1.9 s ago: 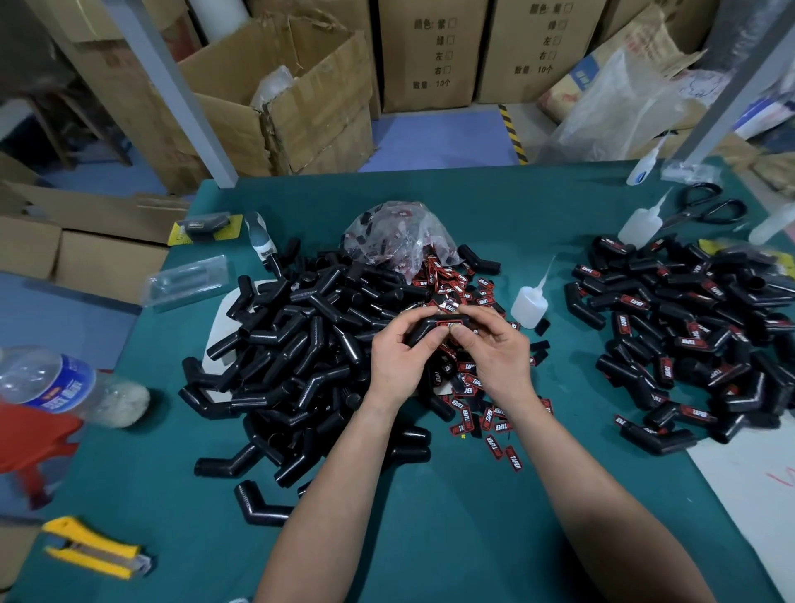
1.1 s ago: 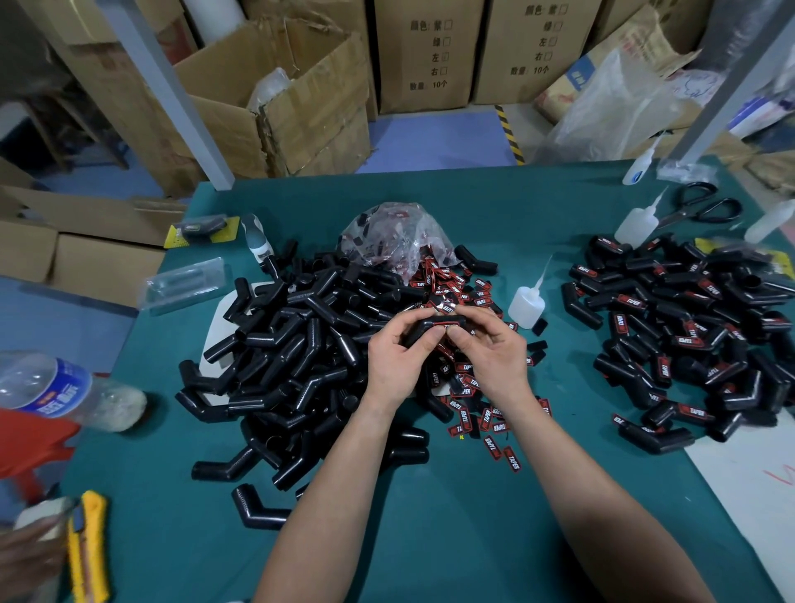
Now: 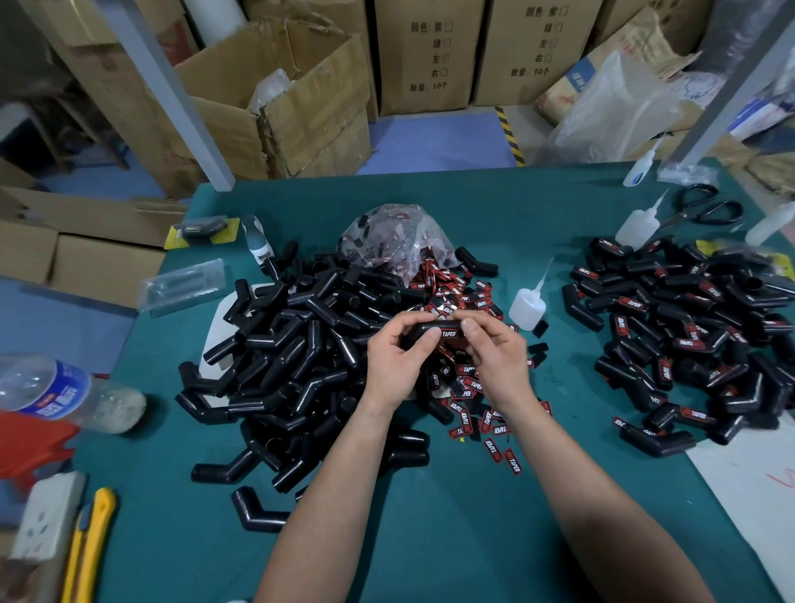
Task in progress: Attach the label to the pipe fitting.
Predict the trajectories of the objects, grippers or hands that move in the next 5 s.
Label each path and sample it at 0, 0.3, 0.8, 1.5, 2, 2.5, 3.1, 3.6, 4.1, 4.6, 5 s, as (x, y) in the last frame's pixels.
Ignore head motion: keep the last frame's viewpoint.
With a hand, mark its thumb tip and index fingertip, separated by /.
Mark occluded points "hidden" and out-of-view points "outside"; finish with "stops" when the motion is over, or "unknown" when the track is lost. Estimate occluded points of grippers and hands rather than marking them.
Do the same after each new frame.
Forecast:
left hand: (435, 328)/(432, 314) (434, 332)/(432, 320) (443, 331)/(442, 316) (440, 332)/(440, 320) stops
right hand: (460, 321)/(454, 313) (451, 331)/(453, 316) (456, 325)/(457, 315) (459, 332)/(452, 311) (461, 334)/(455, 318) (458, 336)/(453, 322) (461, 336)/(458, 318) (461, 336)/(456, 323) (464, 335)/(460, 317) (464, 336)/(457, 324) (465, 336)/(463, 327)

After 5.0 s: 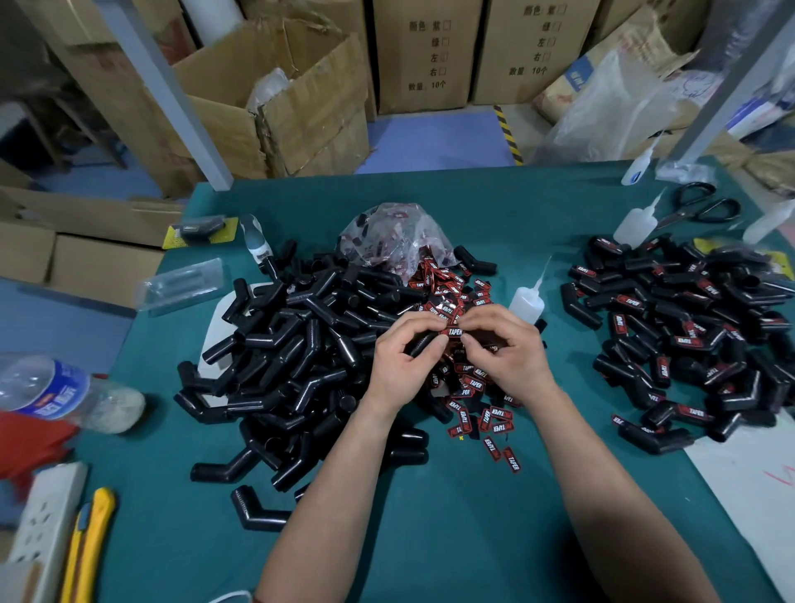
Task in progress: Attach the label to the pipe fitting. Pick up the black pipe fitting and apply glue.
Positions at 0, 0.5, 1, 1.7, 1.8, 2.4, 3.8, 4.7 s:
white needle-tip glue bottle: (527, 306) (527, 306) (527, 306) (527, 306) (527, 306) (527, 306) (520, 302) (541, 284)
left hand: (439, 332)/(442, 321) (440, 338)/(442, 326) (439, 341)/(438, 330) (441, 337)/(442, 327) (443, 340)/(444, 329) (437, 337)/(444, 306) (445, 332)/(437, 305) (427, 318)/(417, 294)
right hand: (464, 334)/(461, 325) (454, 342)/(452, 330) (454, 342)/(451, 327) (457, 340)/(455, 327) (458, 340)/(456, 330) (454, 347)/(451, 317) (514, 307)/(528, 290) (528, 288)/(539, 278)

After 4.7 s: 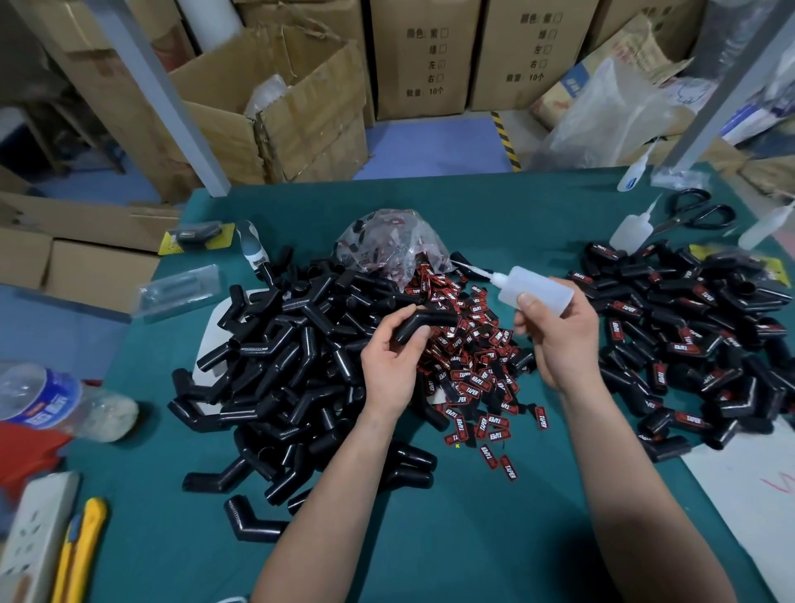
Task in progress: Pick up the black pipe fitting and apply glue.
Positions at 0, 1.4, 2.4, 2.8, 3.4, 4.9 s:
white needle-tip glue bottle: (535, 292) (554, 297) (550, 299) stops
right hand: (524, 295)/(535, 285) (558, 295)/(552, 295) (553, 293)/(550, 299) stops

